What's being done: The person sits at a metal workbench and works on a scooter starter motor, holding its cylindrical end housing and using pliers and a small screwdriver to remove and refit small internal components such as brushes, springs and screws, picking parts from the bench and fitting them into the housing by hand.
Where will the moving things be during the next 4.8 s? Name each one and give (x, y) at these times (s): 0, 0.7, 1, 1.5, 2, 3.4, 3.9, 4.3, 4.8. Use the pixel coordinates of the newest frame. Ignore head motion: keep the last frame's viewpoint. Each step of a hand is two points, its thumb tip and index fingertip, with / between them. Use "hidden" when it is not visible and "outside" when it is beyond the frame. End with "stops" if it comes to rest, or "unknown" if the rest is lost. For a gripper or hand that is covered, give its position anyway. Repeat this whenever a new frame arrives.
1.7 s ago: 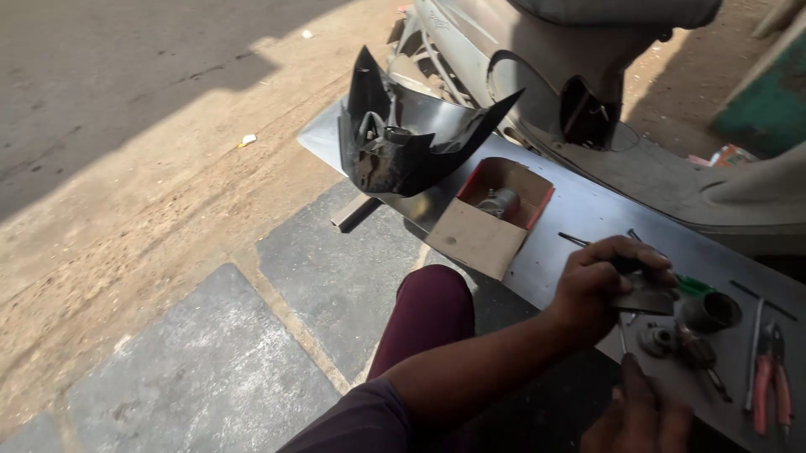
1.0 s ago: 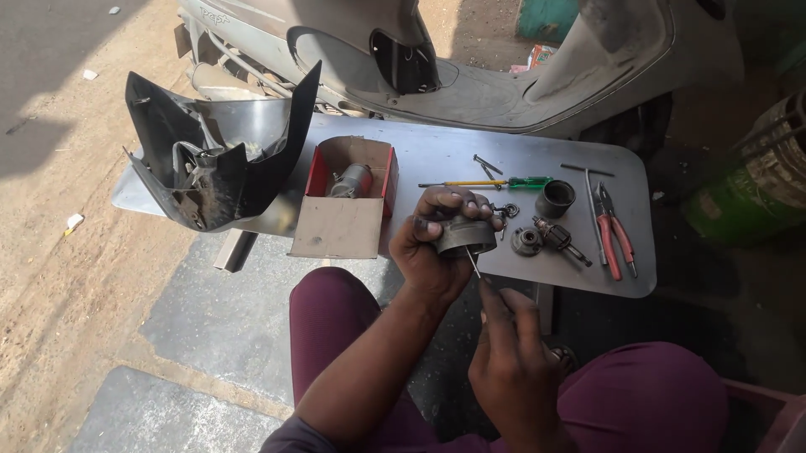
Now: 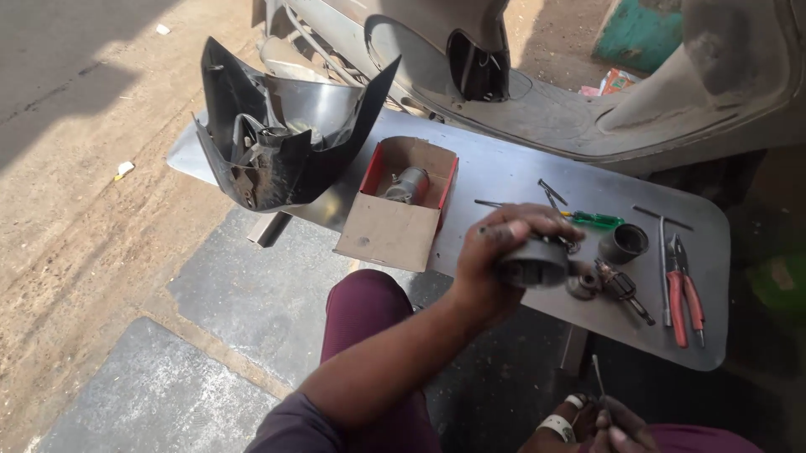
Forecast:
grey metal starter motor end housing: (534, 263) (467, 218) (468, 220) (484, 235) (496, 241) (513, 252) (528, 254) (525, 263) (523, 267)
small green-handled screwdriver: (602, 391) (485, 247) (448, 221) stops
small black insulator block: hidden (505, 256) (508, 258) (530, 261) (491, 261) hidden hidden hidden hidden
left hand: (508, 227)/(539, 236) (443, 191)/(472, 192) (442, 192)/(476, 192) (458, 203)/(495, 206) (476, 224)/(505, 224) (470, 208)/(524, 222) (512, 225)/(545, 228) (520, 231)/(549, 238) (523, 237)/(553, 242)
right hand: (620, 432)/(605, 400) (489, 274)/(498, 262) (515, 266)/(519, 252) (522, 273)/(530, 263) (494, 276)/(495, 264) (492, 292)/(503, 263) (530, 288)/(533, 271) (550, 286)/(542, 282) (549, 284)/(540, 279)

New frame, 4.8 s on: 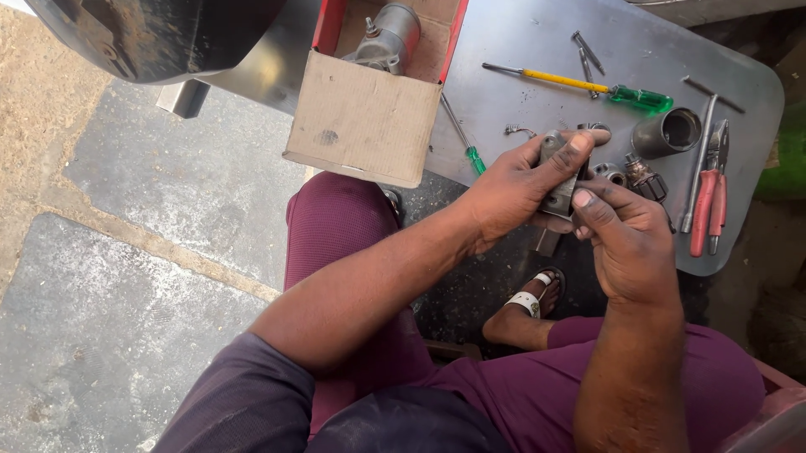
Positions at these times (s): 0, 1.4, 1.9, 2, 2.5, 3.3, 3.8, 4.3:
grey metal starter motor end housing: (560, 180) (557, 200) (549, 198) (551, 196) (523, 155) (509, 142) stops
terminal bolt with carbon brush and copper lead: (621, 153) (621, 153) (621, 153) (621, 153) (621, 153) (621, 153) (621, 153) (589, 161)
left hand: (579, 140)/(603, 140) (527, 124)/(586, 184) (516, 117)/(568, 183) (516, 115)/(568, 181) (477, 84)/(535, 137) (460, 73)/(520, 115) (450, 70)/(514, 112) (459, 78)/(516, 115)
right hand: (583, 198)/(569, 189) (520, 235)/(539, 215) (516, 231)/(538, 211) (516, 229)/(542, 203) (577, 243)/(583, 227) (587, 188)/(598, 171) (645, 172)/(651, 162) (589, 172)/(591, 159)

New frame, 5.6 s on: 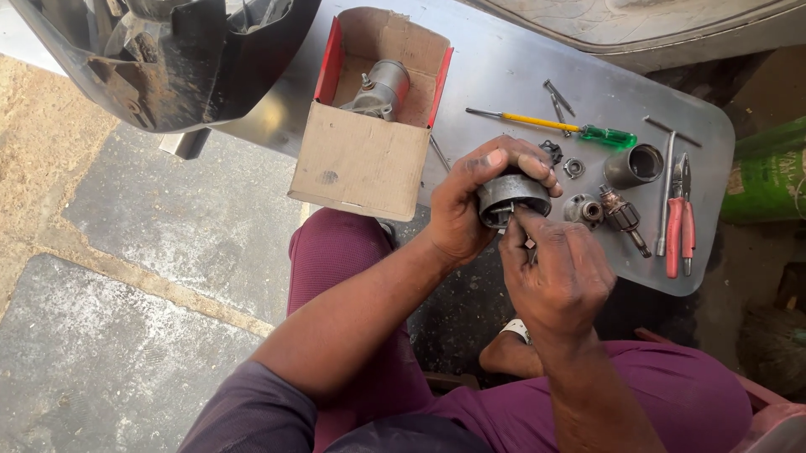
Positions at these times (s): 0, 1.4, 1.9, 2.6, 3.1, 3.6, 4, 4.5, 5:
grey metal starter motor end housing: (513, 200) (514, 204) (533, 210) (537, 218) (578, 213) (570, 225) (540, 159) (519, 154) (538, 181)
terminal bolt with carbon brush and copper lead: (510, 214) (513, 220) (526, 230) (564, 238) (599, 245) (583, 255) (589, 198) (554, 177) (564, 198)
left hand: (488, 156)/(531, 178) (491, 145)/(533, 179) (476, 155)/(547, 174) (527, 224)/(563, 225) (546, 202)/(585, 144) (533, 250)/(556, 231) (545, 214)/(542, 190) (535, 191)/(517, 173) (547, 210)/(534, 193)
right hand: (515, 216)/(524, 210) (506, 223)/(514, 206) (503, 260)/(516, 220) (517, 249)/(526, 232) (544, 249)/(562, 232) (562, 258)/(569, 241) (598, 219)/(610, 204) (551, 213)/(557, 203) (570, 223)/(580, 209)

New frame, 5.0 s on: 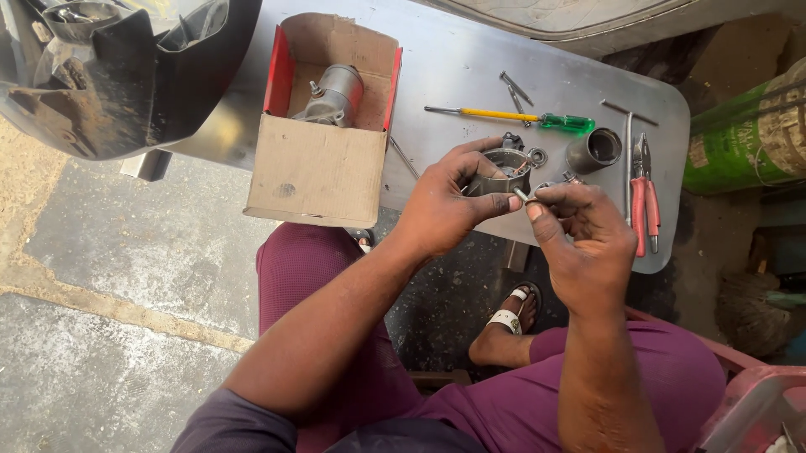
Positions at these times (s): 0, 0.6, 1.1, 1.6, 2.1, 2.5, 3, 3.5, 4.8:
grey metal starter motor end housing: (501, 174) (501, 175) (490, 159) (487, 160) (488, 161) (489, 160) (494, 168) (494, 171) (505, 179)
terminal bolt with carbon brush and copper lead: (520, 194) (526, 193) (520, 171) (517, 173) (520, 174) (520, 173) (524, 183) (525, 186) (540, 197)
small reddish washer: (530, 200) (520, 190) (512, 170) (508, 172) (511, 173) (511, 172) (514, 180) (515, 184) (529, 195)
small metal nut: (485, 214) (485, 214) (485, 214) (485, 214) (485, 214) (507, 204) (536, 192) (531, 198) (546, 211)
left hand: (513, 202)/(499, 186) (514, 202)/(507, 189) (503, 186)/(497, 171) (505, 186)/(498, 172) (504, 186)/(494, 173) (504, 186)/(495, 172) (506, 193)/(499, 180) (510, 199)/(502, 182) (521, 208)/(514, 191)
right hand: (536, 213)/(545, 199) (527, 200)/(537, 182) (499, 207)/(510, 191) (526, 203)/(527, 193) (485, 229)/(490, 216) (476, 237)/(480, 218) (528, 213)/(529, 201) (543, 197)/(554, 188) (544, 212)/(567, 200)

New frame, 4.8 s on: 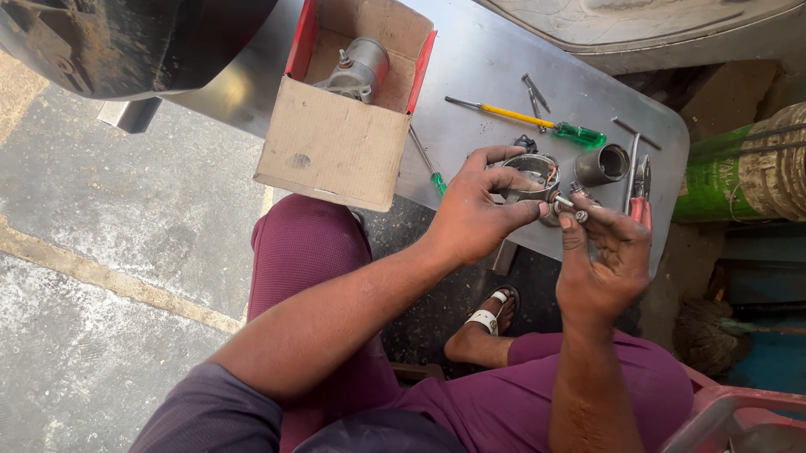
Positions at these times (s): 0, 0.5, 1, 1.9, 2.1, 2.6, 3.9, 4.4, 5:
grey metal starter motor end housing: (529, 180) (532, 185) (534, 185) (536, 177) (540, 178) (542, 191) (548, 195) stops
terminal bolt with carbon brush and copper lead: (562, 201) (563, 209) (559, 215) (553, 213) (560, 216) (561, 227) (566, 231) (558, 229) (568, 231)
small metal nut: (581, 215) (574, 220) (566, 222) (557, 219) (565, 222) (569, 232) stops
left hand: (542, 210)/(535, 193) (543, 217)/(538, 199) (538, 224)/(535, 202) (529, 214)/(531, 194) (533, 220)/(537, 199) (532, 230)/(538, 210) (538, 240)/(547, 212) (540, 235)/(546, 208) (542, 240)/(554, 213)
right hand: (565, 217)/(590, 208) (580, 226)/(593, 211) (573, 230)/(578, 214) (558, 215)/(555, 215) (581, 217)/(552, 223) (556, 235)/(566, 213) (580, 228)/(560, 238) (579, 223)/(567, 227) (577, 221)/(570, 237)

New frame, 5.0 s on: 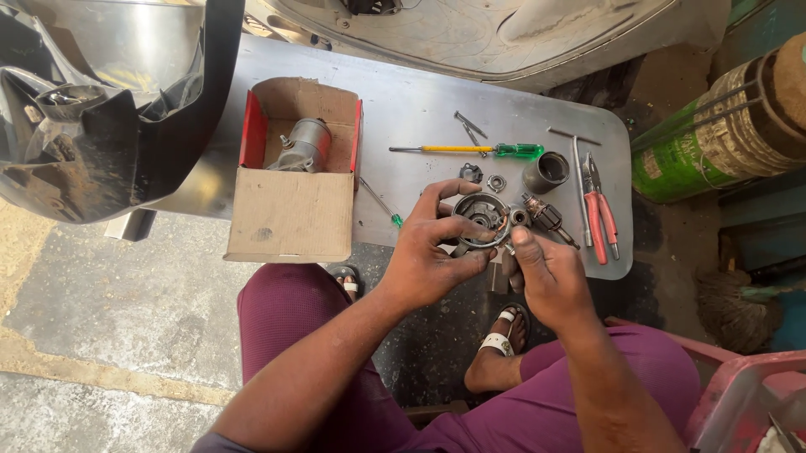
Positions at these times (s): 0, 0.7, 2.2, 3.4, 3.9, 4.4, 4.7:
right hand: (519, 236)/(521, 251) (521, 237)/(515, 257) (505, 251)/(515, 241) (515, 241)/(511, 246) (507, 239)/(497, 267) (503, 252)/(505, 253) (505, 250)/(509, 250)

